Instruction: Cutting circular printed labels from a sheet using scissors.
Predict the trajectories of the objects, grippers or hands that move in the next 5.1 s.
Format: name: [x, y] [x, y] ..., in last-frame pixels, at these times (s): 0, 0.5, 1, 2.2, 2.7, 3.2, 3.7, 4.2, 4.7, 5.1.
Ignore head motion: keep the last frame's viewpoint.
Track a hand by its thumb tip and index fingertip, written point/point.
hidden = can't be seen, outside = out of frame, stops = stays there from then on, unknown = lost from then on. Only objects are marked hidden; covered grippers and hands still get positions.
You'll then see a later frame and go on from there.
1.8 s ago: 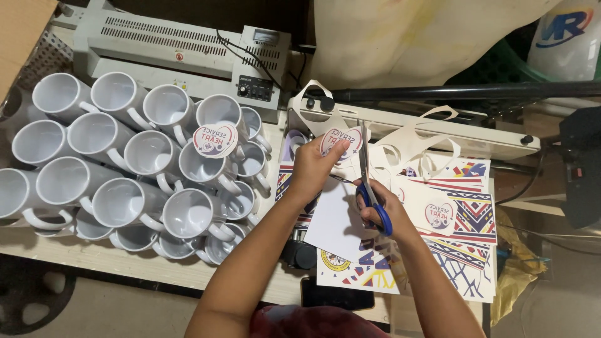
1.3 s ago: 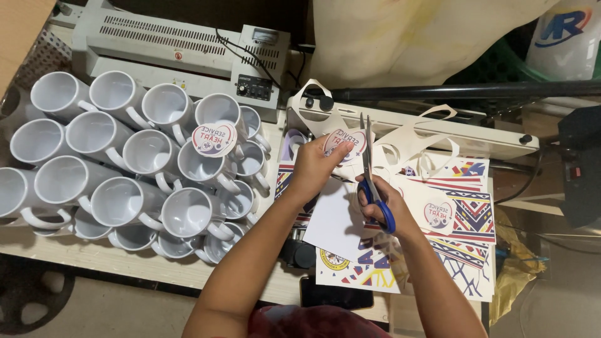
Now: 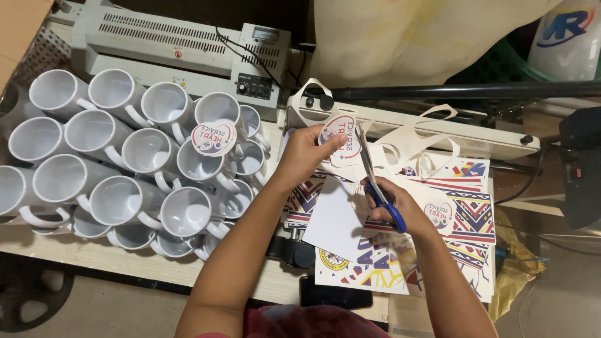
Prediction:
blue-handled scissors: [373, 182] [370, 182] [382, 156] [244, 115] [267, 127] [412, 172] [427, 170] [424, 172] [419, 173] [450, 163]
round Service Heart label: [340, 139] [338, 137] [347, 150] [213, 142] [223, 139] stops
printed label paper strip: hidden hidden hidden hidden hidden [379, 180] [393, 171] [388, 166] [385, 179] [391, 162]
left hand: [344, 139]/[347, 138] [341, 137]/[345, 137] [339, 149]/[341, 154] [199, 142]/[185, 131] [204, 141]/[194, 130] [358, 197]/[360, 188] [376, 209]/[388, 182] [390, 186]/[396, 175] [365, 197]/[369, 198] [354, 177]/[354, 170]
right hand: [371, 217]/[363, 186] [368, 220]/[361, 186] [354, 170]/[367, 146] [231, 133]/[245, 107] [257, 139]/[274, 114] [395, 188]/[414, 167] [408, 180]/[416, 165] [406, 182]/[423, 163] [398, 186]/[411, 168] [424, 172]/[435, 155]

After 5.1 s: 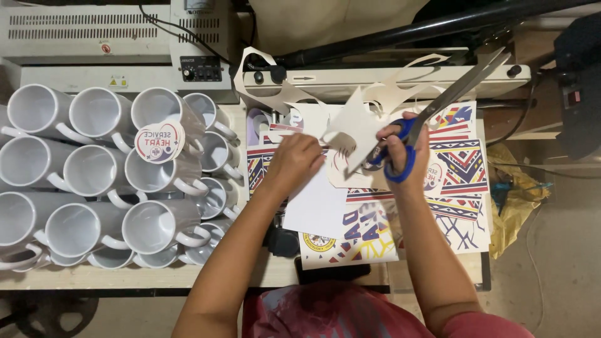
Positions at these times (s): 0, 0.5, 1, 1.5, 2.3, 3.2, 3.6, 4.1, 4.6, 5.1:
blue-handled scissors: [420, 122] [362, 118] [390, 150] [341, 190] [319, 191] [316, 183] [319, 180] [321, 179] [326, 173] [330, 176]
printed label paper strip: [355, 131] [334, 135] [338, 132] [336, 154] [254, 77] [248, 91] [254, 93] [284, 115] [286, 117] [322, 129]
left hand: [320, 154]/[318, 147] [360, 176]/[357, 169] [361, 161]/[365, 158] [312, 142]/[324, 137] [253, 127]/[255, 113] [248, 131]/[253, 119] [248, 127]/[252, 112] [265, 129]/[268, 113] [267, 128]/[271, 112] [280, 136]/[285, 128]
right hand: [392, 137]/[404, 115] [349, 139]/[364, 112] [386, 168]/[391, 137] [355, 186]/[340, 177] [327, 232]/[304, 180] [306, 217]/[301, 177] [305, 216]/[305, 178] [325, 219]/[308, 174] [319, 210]/[314, 173] [332, 219]/[319, 176]

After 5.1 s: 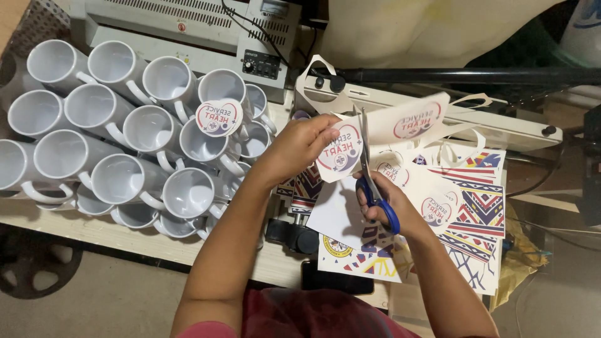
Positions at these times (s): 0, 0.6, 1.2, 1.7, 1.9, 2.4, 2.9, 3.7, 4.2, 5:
round Service Heart label: [339, 150] [335, 136] [347, 129] [346, 128] [343, 127] [346, 128] [344, 127] [347, 135] [349, 139] [345, 140]
printed label paper strip: [404, 122] [393, 140] stops
left hand: [337, 130]/[341, 125] [330, 118]/[332, 114] [345, 138]/[350, 139] [346, 138]/[349, 139] [342, 133]/[345, 137] [342, 135]/[347, 136] [337, 128]/[342, 130] [345, 134]/[350, 133] [346, 138]/[348, 141] [338, 132]/[346, 139]
right hand: [366, 216]/[355, 178] [361, 210]/[357, 178] [369, 207]/[357, 170] [363, 200]/[359, 167] [362, 203]/[359, 172] [373, 207]/[358, 171] [370, 215]/[368, 176] [381, 210]/[357, 178] [388, 203]/[347, 176] [367, 207]/[357, 174]

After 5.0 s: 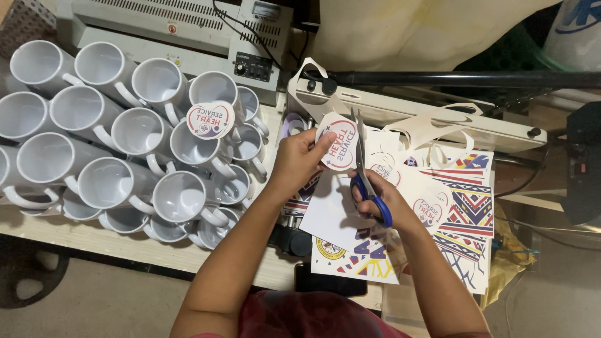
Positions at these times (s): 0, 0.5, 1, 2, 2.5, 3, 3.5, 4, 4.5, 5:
round Service Heart label: [338, 142] [338, 144] [333, 145] [328, 150] [327, 142] [329, 128] [334, 133] [335, 136] [338, 142] [339, 143]
left hand: [331, 134]/[339, 141] [332, 137]/[326, 151] [331, 132]/[320, 147] [331, 138]/[326, 145] [323, 125]/[324, 137] [335, 136]/[337, 140] [340, 140]/[341, 142] [338, 141]/[338, 146] [342, 150]/[338, 157] [337, 147]/[335, 156]
right hand: [360, 208]/[349, 176] [364, 208]/[351, 174] [366, 213]/[351, 177] [363, 215]/[358, 179] [362, 212]/[359, 179] [352, 206]/[342, 173] [348, 193]/[345, 172] [350, 197]/[349, 175] [357, 199]/[355, 175] [362, 206]/[352, 176]

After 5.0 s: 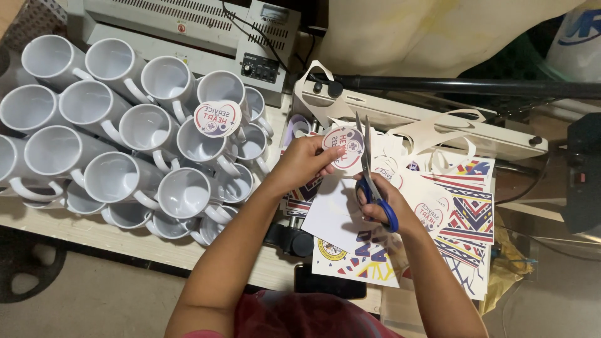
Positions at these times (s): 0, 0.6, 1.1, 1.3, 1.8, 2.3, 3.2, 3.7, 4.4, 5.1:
blue-handled scissors: [369, 177] [369, 179] [371, 178] [370, 178] [369, 177] [381, 159] [240, 85] [253, 95] [395, 149] [395, 146]
round Service Heart label: [343, 147] [340, 145] [343, 148] [342, 146] [344, 151] [339, 177] [222, 118] [224, 118] [223, 111] [223, 111]
printed label paper strip: [385, 146] [385, 146] [385, 146] [385, 146] [385, 146] [385, 146] [385, 146] [385, 146] [357, 144] [351, 113]
left hand: [341, 151]/[339, 160] [337, 145]/[333, 156] [340, 148]/[337, 159] [339, 146]/[336, 157] [340, 149]/[338, 157] [336, 173]/[333, 170] [217, 112]/[209, 101] [215, 111]/[209, 98] [336, 171]/[344, 140] [327, 125]/[330, 129]
right hand: [364, 210]/[355, 180] [360, 213]/[358, 183] [374, 216]/[356, 181] [374, 217]/[356, 180] [366, 211]/[354, 178] [369, 187]/[367, 152] [234, 104]/[245, 76] [241, 109]/[260, 83] [377, 158]/[394, 143] [372, 152]/[387, 134]

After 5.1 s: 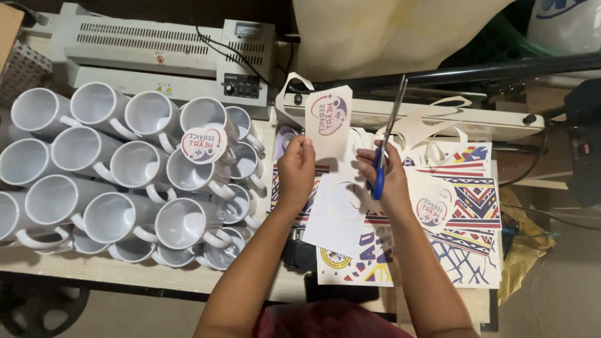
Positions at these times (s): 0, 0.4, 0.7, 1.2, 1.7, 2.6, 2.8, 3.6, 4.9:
blue-handled scissors: [384, 153] [381, 147] [400, 137] [334, 204] [331, 199] [344, 195] [345, 189] [344, 188] [356, 182]
printed label paper strip: [329, 131] [338, 160] [331, 141] [328, 113] [335, 115] [337, 115] [342, 117] [335, 122] [345, 128]
left hand: [311, 142]/[315, 145] [319, 154]/[317, 146] [304, 144]/[303, 150] [305, 143]/[308, 144] [317, 149]/[319, 141] [324, 152]/[325, 150] [327, 156]/[329, 152] [323, 157]/[326, 154] [329, 160]/[332, 155]
right hand: [360, 163]/[375, 142] [368, 165]/[369, 139] [379, 147]/[396, 114] [340, 244]/[319, 197] [338, 233]/[316, 185] [330, 225]/[330, 185] [349, 225]/[330, 183] [355, 223]/[326, 184] [355, 213]/[340, 183]

